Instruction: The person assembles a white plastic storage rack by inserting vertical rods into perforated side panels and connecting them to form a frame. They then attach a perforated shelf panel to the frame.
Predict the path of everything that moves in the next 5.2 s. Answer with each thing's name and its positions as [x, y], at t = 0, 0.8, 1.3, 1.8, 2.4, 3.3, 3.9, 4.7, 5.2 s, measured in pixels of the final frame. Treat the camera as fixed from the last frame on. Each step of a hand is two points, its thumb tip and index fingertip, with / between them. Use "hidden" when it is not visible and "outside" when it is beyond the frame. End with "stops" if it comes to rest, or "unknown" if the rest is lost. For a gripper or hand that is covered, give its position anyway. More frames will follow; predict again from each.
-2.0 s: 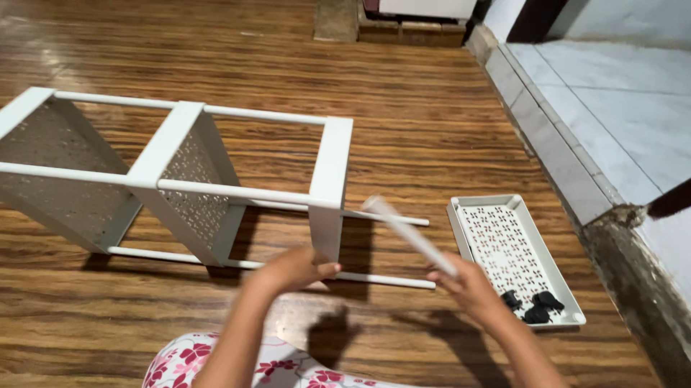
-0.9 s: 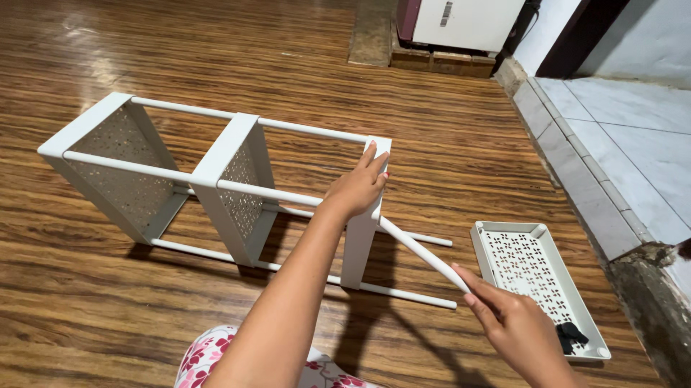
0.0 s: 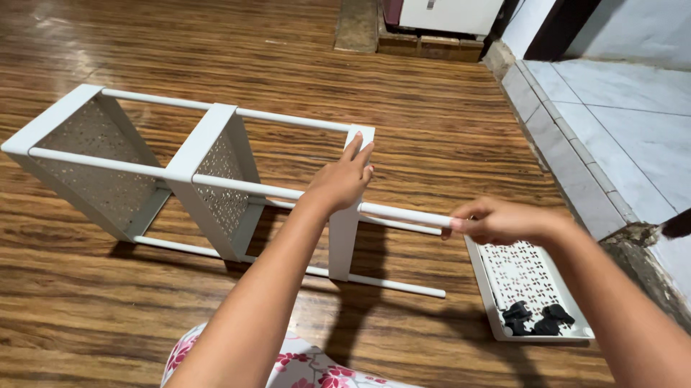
white plastic rod: [432, 220] [446, 225] [443, 219] [449, 224] [443, 224] [445, 227] [497, 256] [422, 254] [427, 234]
left hand: [369, 165]/[371, 140] [374, 168]/[374, 143] [374, 170]/[373, 144] [373, 168]/[373, 144] [375, 171]/[373, 144] [376, 185]/[372, 142] [374, 192]/[376, 146] [359, 166]/[365, 145] [363, 173]/[368, 145]
right hand: [442, 229]/[438, 241] [371, 212]/[379, 203] [378, 211]/[391, 218] [389, 222]/[409, 216] [406, 225]/[426, 222] [372, 224]/[389, 209] [460, 251]/[481, 272] [481, 282]/[461, 278] [469, 250]/[469, 244]

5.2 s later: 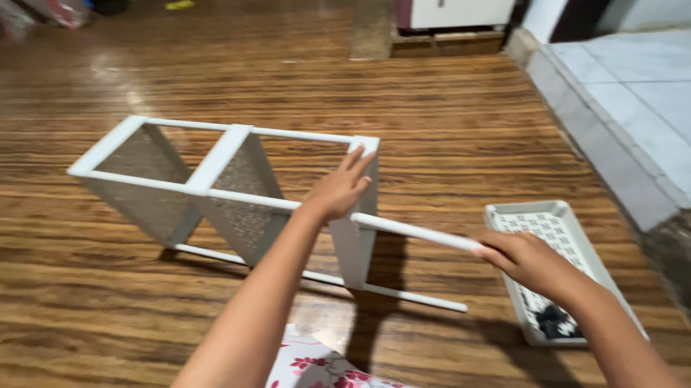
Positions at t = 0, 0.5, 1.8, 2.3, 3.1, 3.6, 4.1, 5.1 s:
white plastic rack frame: [229, 202] [229, 197] [224, 197] [224, 194] [213, 192] [224, 214] [257, 201] [326, 202]
white plastic rod: [437, 237] [459, 233] [475, 232] [465, 230] [457, 236] [442, 299] [437, 296] [419, 301]
left hand: [368, 180]/[372, 151] [374, 179]/[376, 149] [378, 179]/[377, 150] [380, 177]/[379, 149] [368, 189]/[338, 156] [373, 275]/[341, 238] [398, 279]/[384, 277] [540, 312]/[527, 290]
right hand: [482, 251]/[484, 245] [365, 226]/[398, 232] [392, 226]/[413, 218] [398, 229]/[407, 219] [371, 223]/[388, 241] [386, 295]/[391, 287] [414, 287]/[405, 274] [560, 258]/[567, 257]

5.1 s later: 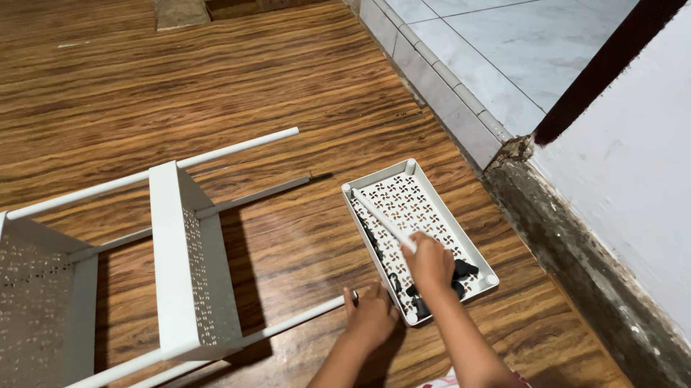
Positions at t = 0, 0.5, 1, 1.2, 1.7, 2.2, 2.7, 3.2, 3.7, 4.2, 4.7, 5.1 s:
white plastic rack frame: [119, 275] [119, 275] outside outside outside outside outside outside outside outside outside outside
white plastic rod: [391, 226] [314, 286] outside outside outside outside outside outside outside stops
left hand: [395, 309]/[384, 286] [143, 312]/[134, 288] [131, 336]/[136, 341] [126, 345]/[133, 348] [131, 340]/[134, 345] [164, 285]/[111, 261] [171, 295]/[117, 263] [174, 307]/[118, 271] [184, 233]/[156, 194] [179, 229]/[156, 187] [184, 228]/[158, 187] [190, 277]/[163, 233]
right hand: [403, 248]/[409, 243] [345, 249]/[346, 234] [192, 370]/[199, 354] [182, 374]/[186, 355] [166, 377]/[178, 367] [263, 349]/[274, 331] [241, 343]/[291, 351] [195, 380]/[228, 378] [205, 206]/[209, 186] [194, 177]/[225, 191] [211, 199]/[223, 199] [208, 283]/[208, 256]

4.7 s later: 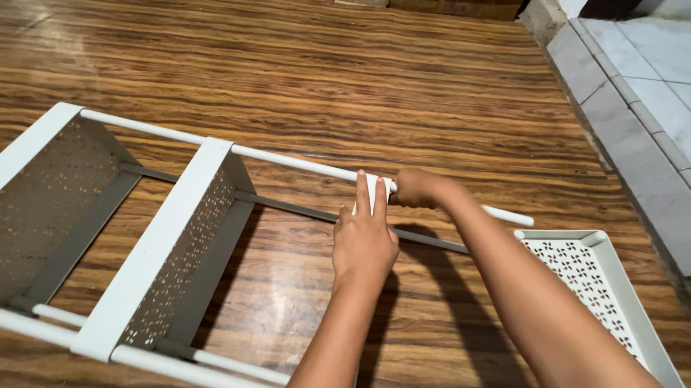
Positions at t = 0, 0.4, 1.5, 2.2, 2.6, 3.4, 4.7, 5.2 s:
white plastic rack frame: [178, 250] [172, 261] [159, 299] [177, 279] [240, 212] stops
white plastic rod: outside outside outside outside [402, 382] stops
bunch of small dark hooks: hidden hidden hidden hidden outside outside [583, 342] [555, 333]
left hand: [383, 229]/[376, 179] [383, 286]/[374, 230] [348, 339]/[327, 298] [342, 320]/[322, 280] [589, 345]/[584, 312] outside/[618, 369] [544, 311]/[548, 283] [532, 327]/[543, 288]
right hand: [391, 201]/[403, 206] [395, 299]/[401, 270] outside [362, 386]/[379, 382] outside outside/[628, 376] outside/[563, 332] [561, 385]/[548, 358]

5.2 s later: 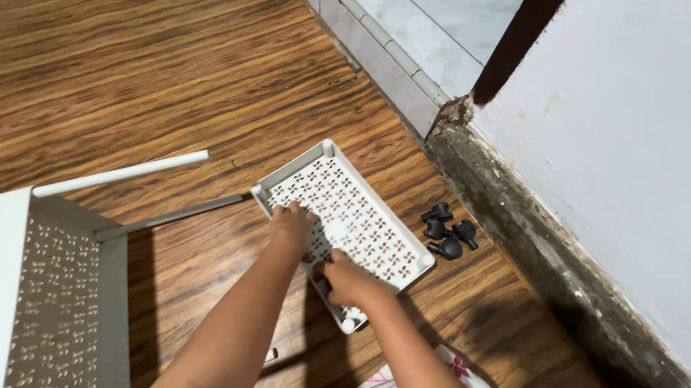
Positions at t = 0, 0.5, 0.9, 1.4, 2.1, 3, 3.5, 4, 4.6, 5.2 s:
white plastic rack frame: [59, 291] [59, 291] [59, 291] [59, 291] [59, 291] outside outside outside outside outside
white perforated shelf tray: [340, 232] [340, 232] [340, 232] [340, 232] [340, 232] [340, 232] [340, 232] [326, 249] [286, 285] [271, 291]
bunch of small dark hooks: [311, 259] [329, 270] [419, 201] [400, 217] stops
left hand: [306, 260]/[309, 219] [303, 222]/[303, 218] [425, 195]/[425, 191] [314, 194]/[314, 189] [351, 213]/[344, 204] [95, 357]/[4, 355] [30, 355]/outside outside outside outside
right hand: [338, 294]/[327, 277] [340, 280]/[333, 269] [431, 212]/[429, 201] [453, 202]/[440, 193] [418, 186]/[405, 184] [277, 263]/[268, 259] outside [312, 304]/[321, 297] [320, 325]/[306, 325] [298, 307]/[290, 310]

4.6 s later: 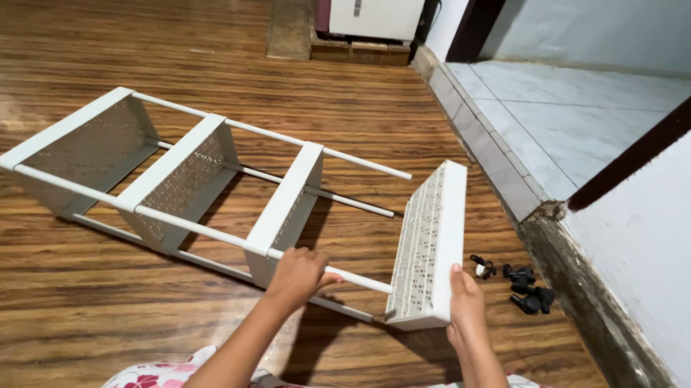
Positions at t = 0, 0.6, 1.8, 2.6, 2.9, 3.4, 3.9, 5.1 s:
white plastic rack frame: [184, 189] [203, 194] [204, 191] [199, 193] [197, 195] [202, 191] [209, 184] [216, 183]
white plastic rod: [329, 272] [349, 275] [349, 271] [349, 278] [348, 280] [351, 281] stops
white perforated shelf tray: [429, 246] [414, 248] [424, 250] [419, 246] [418, 247] [419, 246] [419, 240] [417, 215]
left hand: [343, 280]/[320, 268] [388, 289]/[376, 281] [386, 285]/[374, 273] [383, 291]/[373, 282] [382, 295]/[371, 287] [383, 296]/[372, 286] [398, 188]/[391, 174] [395, 168]/[397, 169]
right hand: [455, 267]/[438, 270] [436, 259]/[424, 264] [452, 259]/[439, 262] [441, 257]/[431, 264] [437, 262]/[425, 267] [435, 262]/[425, 268] [457, 199]/[459, 198] [431, 175]/[440, 173]

